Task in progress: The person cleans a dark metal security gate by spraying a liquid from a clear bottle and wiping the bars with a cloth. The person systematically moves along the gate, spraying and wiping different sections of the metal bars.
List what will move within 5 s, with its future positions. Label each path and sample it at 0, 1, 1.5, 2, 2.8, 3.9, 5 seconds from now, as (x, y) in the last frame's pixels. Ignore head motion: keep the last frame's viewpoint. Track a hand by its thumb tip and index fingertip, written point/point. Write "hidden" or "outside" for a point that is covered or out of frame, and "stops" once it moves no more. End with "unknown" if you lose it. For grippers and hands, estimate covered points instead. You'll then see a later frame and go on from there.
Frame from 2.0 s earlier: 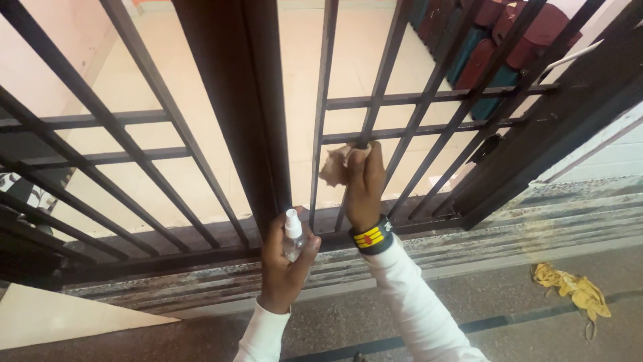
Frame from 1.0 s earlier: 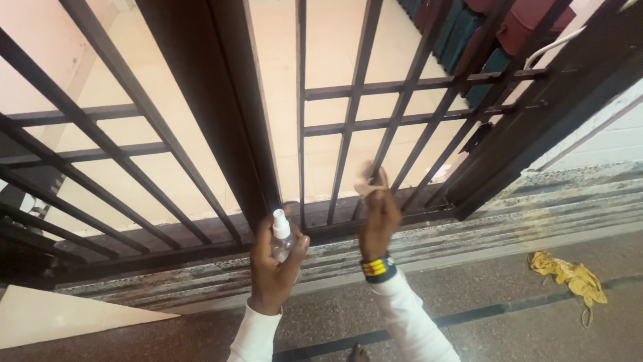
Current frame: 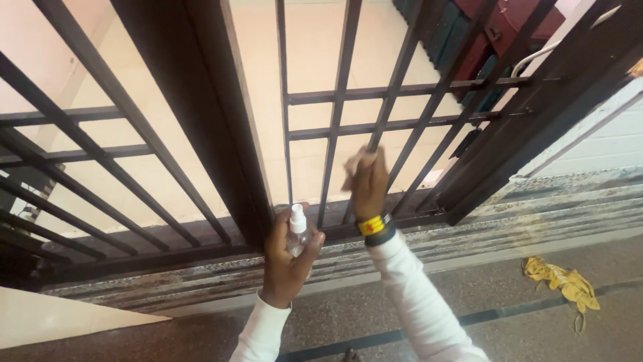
small clear spray bottle: (297, 234) (310, 231) (316, 232) (318, 230) (323, 225) (322, 219) (323, 217)
small beige cloth: (357, 166) (402, 206) (390, 145) (377, 177) (373, 193) (367, 204) (376, 192)
left hand: (321, 237)/(309, 207) (324, 225)/(298, 189) (335, 226)/(315, 190) (339, 226)/(320, 188) (344, 221)/(324, 184) (343, 216)/(324, 180) (343, 212)/(323, 175)
right hand: (368, 158)/(357, 156) (417, 217)/(406, 199) (410, 138)/(394, 133) (391, 168)/(377, 163) (386, 183)/(374, 180) (376, 196)/(366, 198) (384, 184)/(371, 185)

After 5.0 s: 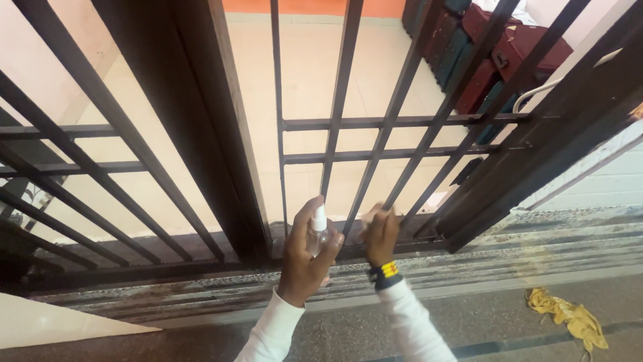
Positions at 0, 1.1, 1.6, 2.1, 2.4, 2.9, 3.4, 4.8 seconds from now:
small beige cloth: (376, 216) (379, 193) (381, 219) (412, 155) (434, 111) (423, 129) (422, 143) (432, 146)
right hand: (384, 208)/(372, 209) (394, 188)/(382, 180) (389, 221)/(394, 202) (395, 168)/(401, 148) (406, 128)/(419, 109) (414, 138)/(421, 128) (420, 145)/(437, 146) (416, 147)/(422, 146)

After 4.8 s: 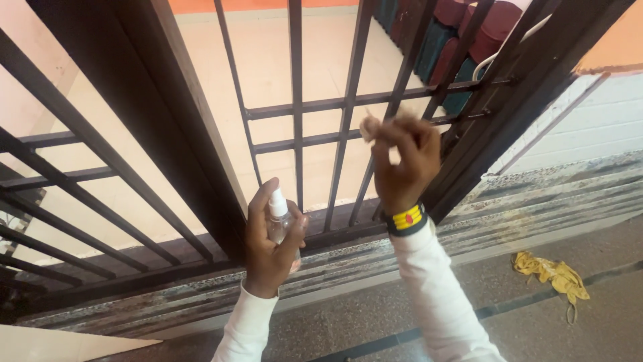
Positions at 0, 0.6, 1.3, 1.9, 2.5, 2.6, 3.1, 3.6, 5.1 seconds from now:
small clear spray bottle: (280, 225) (281, 223) (281, 221) (281, 208) (275, 204) (273, 204) (271, 203) (276, 206) (267, 189)
small beige cloth: (390, 124) (387, 130) (416, 104) (415, 84) (389, 107) (383, 100) (364, 92) (357, 108) (313, 140)
left hand: (304, 220)/(280, 181) (305, 218)/(280, 180) (305, 215)/(281, 177) (304, 201)/(278, 161) (300, 196)/(271, 157) (298, 196)/(271, 156) (296, 194)/(265, 155) (300, 198)/(270, 159) (290, 182)/(260, 143)
right hand: (376, 127)/(380, 125) (375, 146)/(379, 143) (392, 108)/(416, 103) (394, 97)/(407, 92) (375, 119)/(388, 111) (364, 116)/(378, 106) (351, 100)/(359, 96) (348, 111)/(356, 109) (302, 145)/(314, 141)

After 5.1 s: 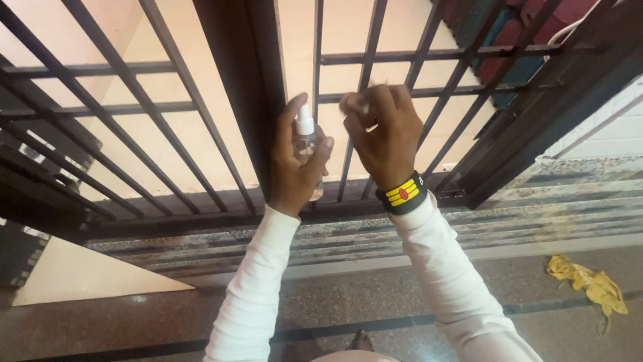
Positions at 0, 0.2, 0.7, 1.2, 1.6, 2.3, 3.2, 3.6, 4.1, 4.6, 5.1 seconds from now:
small clear spray bottle: (306, 148) (306, 149) (300, 146) (296, 152) (278, 163) (270, 168) (272, 174) (271, 172) (271, 176) (270, 174) (275, 177)
small beige cloth: (360, 102) (368, 79) (379, 73) (355, 141) (312, 129) (318, 155) (316, 181) (316, 131) (319, 144) (319, 195) (346, 122)
left hand: (329, 144)/(305, 100) (330, 144)/(305, 99) (324, 141)/(299, 97) (317, 148)/(291, 106) (298, 155)/(268, 115) (291, 160)/(262, 121) (293, 166)/(266, 127) (293, 165)/(265, 128) (294, 169)/(266, 131) (291, 166)/(264, 128) (296, 171)/(271, 132)
right hand: (347, 106)/(361, 102) (357, 80)/(375, 76) (360, 82)/(375, 79) (343, 141)/(359, 137) (311, 132)/(326, 119) (315, 156)/(314, 145) (310, 180)/(315, 170) (314, 134)/(317, 119) (316, 145)/(324, 130) (315, 199)/(321, 184) (344, 121)/(348, 111)

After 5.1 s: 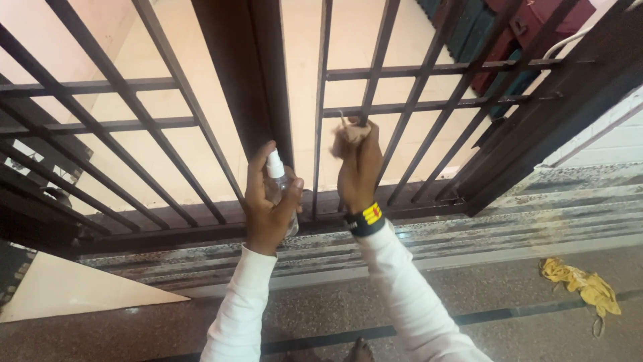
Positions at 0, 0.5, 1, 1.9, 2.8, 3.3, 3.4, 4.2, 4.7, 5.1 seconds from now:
small clear spray bottle: (279, 189) (279, 190) (280, 190) (285, 186) (292, 187) (297, 186) (297, 186) (299, 187) (308, 184) (308, 183)
small beige cloth: (350, 134) (339, 193) (344, 180) (338, 195) (412, 178) (386, 134) (378, 158) (359, 191) (378, 148) (365, 173)
left hand: (301, 182)/(276, 145) (298, 183)/(274, 144) (302, 183)/(277, 144) (306, 181)/(281, 140) (312, 181)/(290, 142) (318, 179)/(296, 139) (319, 180)/(296, 139) (319, 181)/(299, 140) (329, 179)/(309, 136) (329, 178)/(309, 135)
right hand: (348, 133)/(351, 123) (338, 192)/(337, 188) (347, 169)/(340, 176) (343, 185)/(334, 188) (413, 190)/(417, 176) (390, 129)/(384, 138) (380, 150)/(374, 158) (365, 181)/(359, 179) (394, 139)/(379, 137) (380, 164)/(369, 162)

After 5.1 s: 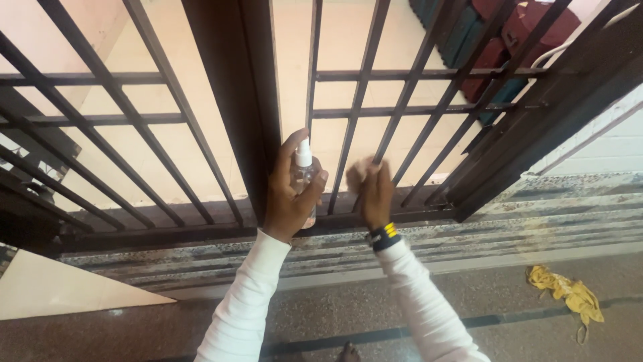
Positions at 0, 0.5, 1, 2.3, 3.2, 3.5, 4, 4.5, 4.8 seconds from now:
small clear spray bottle: (304, 180) (305, 178) (306, 177) (352, 158) (349, 166) (346, 167) (343, 162) (335, 175) (330, 177)
small beige cloth: (361, 172) (354, 198) (372, 142) (378, 196) (393, 166) (392, 165) (367, 189) (361, 172) (359, 174)
left hand: (325, 176)/(307, 132) (326, 172)/(307, 132) (326, 173)/(309, 131) (372, 158)/(365, 112) (369, 163)/(360, 124) (367, 162)/(357, 123) (361, 158)/(351, 119) (353, 173)/(345, 131) (348, 176)/(341, 135)
right hand: (376, 163)/(365, 161) (360, 190)/(355, 191) (388, 133)/(375, 135) (389, 187)/(390, 181) (416, 156)/(399, 153) (409, 155)/(395, 156) (375, 185)/(367, 173) (369, 164)/(358, 163) (369, 169)/(358, 160)

